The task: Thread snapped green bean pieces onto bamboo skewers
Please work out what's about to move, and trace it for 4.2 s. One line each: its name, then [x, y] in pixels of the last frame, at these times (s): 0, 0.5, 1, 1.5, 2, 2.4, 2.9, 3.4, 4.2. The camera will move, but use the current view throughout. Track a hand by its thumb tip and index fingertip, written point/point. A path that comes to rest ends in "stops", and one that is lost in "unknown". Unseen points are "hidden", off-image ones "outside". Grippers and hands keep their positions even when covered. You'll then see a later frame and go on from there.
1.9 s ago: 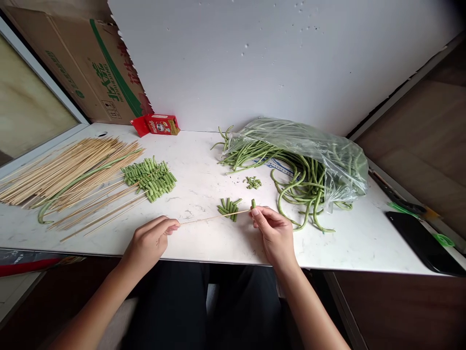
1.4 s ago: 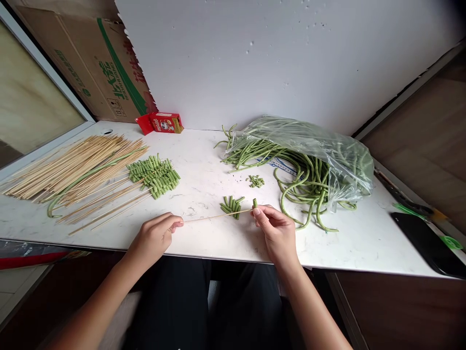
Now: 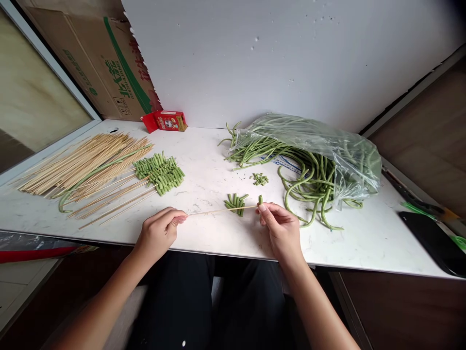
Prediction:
green bean piece: [261, 202] [259, 203] [258, 205] [258, 205] [254, 209] [255, 205] [252, 205] [248, 212] [245, 213]
left hand: [176, 216]/[186, 218] [172, 218]/[186, 221] [169, 222]/[184, 223] [174, 219]/[185, 222] [168, 225]/[182, 227] [169, 224]/[185, 223] [171, 221]/[185, 222] [170, 226]/[184, 226] [169, 225]/[186, 225]
right hand: [260, 206]/[257, 207] [258, 207]/[256, 207] [257, 210]/[255, 209] [257, 210]/[255, 210] [254, 214]/[252, 212] [254, 211]/[253, 212] [252, 209]/[250, 211] [249, 217]/[247, 214] [245, 216]/[243, 219]

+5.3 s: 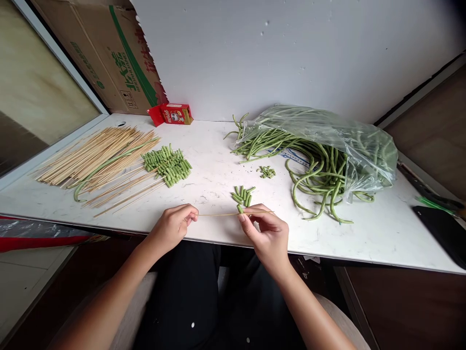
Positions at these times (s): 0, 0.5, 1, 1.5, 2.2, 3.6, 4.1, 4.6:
bamboo skewer: [227, 215] [233, 217] [241, 211] [242, 208] [222, 188] [227, 195] [226, 198] [225, 199]
green bean piece: [241, 210] [240, 213] [241, 209] [245, 204] [226, 187] [232, 195] [232, 197] [231, 199]
left hand: [181, 220]/[194, 221] [187, 224]/[195, 229] [203, 216]/[204, 227] [209, 215]/[210, 222] [193, 203]/[196, 207] stops
right hand: [241, 216]/[240, 216] [240, 219]/[239, 217] [241, 214]/[240, 215] [246, 207]/[245, 212] [245, 205]/[251, 195] [268, 190]/[268, 185] stops

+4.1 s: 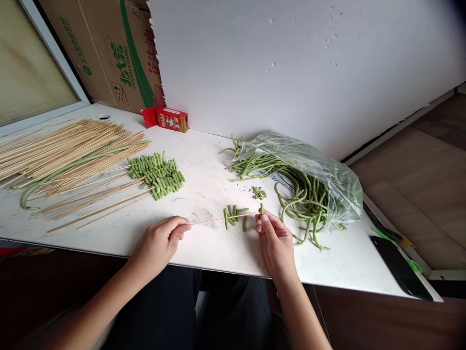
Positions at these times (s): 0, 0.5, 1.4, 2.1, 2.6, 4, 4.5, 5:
bamboo skewer: [220, 219] [218, 220] [217, 222] [217, 221] [217, 221] [216, 228] [226, 231] [222, 219]
green bean piece: [226, 219] [225, 220] [225, 222] [224, 221] [225, 222] [226, 228] [232, 234] [227, 219]
green bean piece: [261, 211] [263, 213] [262, 216] [261, 216] [261, 217] [243, 224] [235, 231] [230, 218]
left hand: [184, 225]/[188, 229] [183, 225]/[187, 230] [180, 226]/[186, 231] [180, 225]/[186, 230] [179, 226]/[186, 231] [178, 229]/[186, 234] [182, 234]/[190, 240] [182, 229]/[187, 232]
right hand: [263, 216]/[260, 210] [262, 218]/[262, 213] [262, 219]/[259, 218] [263, 219]/[259, 218] [263, 217]/[258, 218] [244, 226]/[242, 232] [234, 230]/[233, 237] [240, 229]/[245, 218]

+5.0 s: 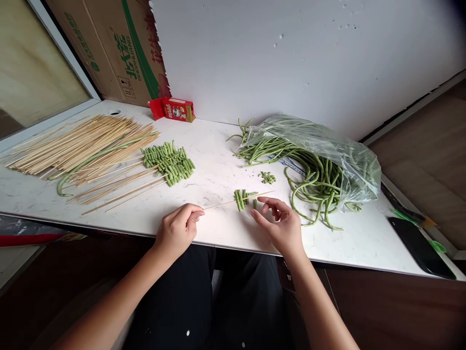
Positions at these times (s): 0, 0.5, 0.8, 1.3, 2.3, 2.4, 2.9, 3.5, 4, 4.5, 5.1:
green bean piece: [255, 204] [263, 203] [269, 202] [291, 198] [281, 196] [280, 196] [282, 196] [280, 198] [278, 199] stops
right hand: [252, 209]/[256, 200] [257, 208]/[257, 206] [270, 202]/[265, 199] [289, 197]/[279, 198] [282, 197]/[274, 195] [281, 197]/[274, 196] [282, 198]/[275, 197] [279, 199]/[274, 199] [276, 201]/[272, 200] [275, 202]/[270, 201] [273, 203]/[269, 203]

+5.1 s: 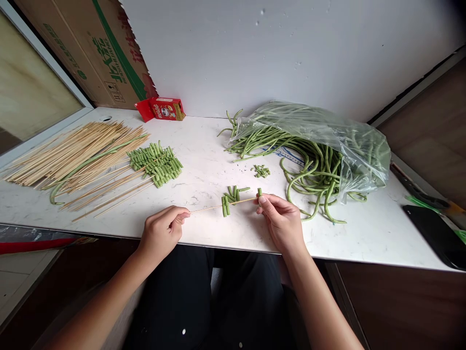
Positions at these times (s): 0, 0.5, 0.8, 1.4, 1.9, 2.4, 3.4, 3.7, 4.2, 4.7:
bamboo skewer: [218, 206] [217, 207] [218, 208] [216, 207] [215, 207] [223, 212] [225, 210] [226, 210] [221, 199] [217, 188]
green bean piece: [224, 206] [221, 206] [222, 207] [222, 207] [220, 208] [227, 213] [231, 211] [231, 211] [226, 199] [221, 187]
green bean piece: [227, 205] [225, 207] [226, 206] [225, 206] [223, 208] [230, 212] [234, 210] [234, 210] [230, 198] [224, 185]
green bean piece: [260, 194] [260, 195] [261, 196] [258, 195] [255, 198] [234, 208] [238, 207] [237, 207] [234, 196] [227, 183]
left hand: [179, 213]/[189, 216] [181, 212]/[187, 219] [182, 212]/[187, 218] [179, 212]/[185, 218] [176, 213]/[185, 218] [179, 216]/[189, 221] [186, 213]/[194, 219] [187, 214]/[194, 219] [188, 211]/[193, 213] [189, 204]/[191, 207]
right hand: [260, 198]/[257, 198] [259, 199]/[257, 197] [260, 199]/[257, 198] [256, 199]/[254, 200] [253, 201]/[251, 202] [238, 210]/[238, 212] [238, 206]/[238, 215] [236, 208]/[236, 216] [237, 209]/[237, 205] [235, 215]/[231, 206]

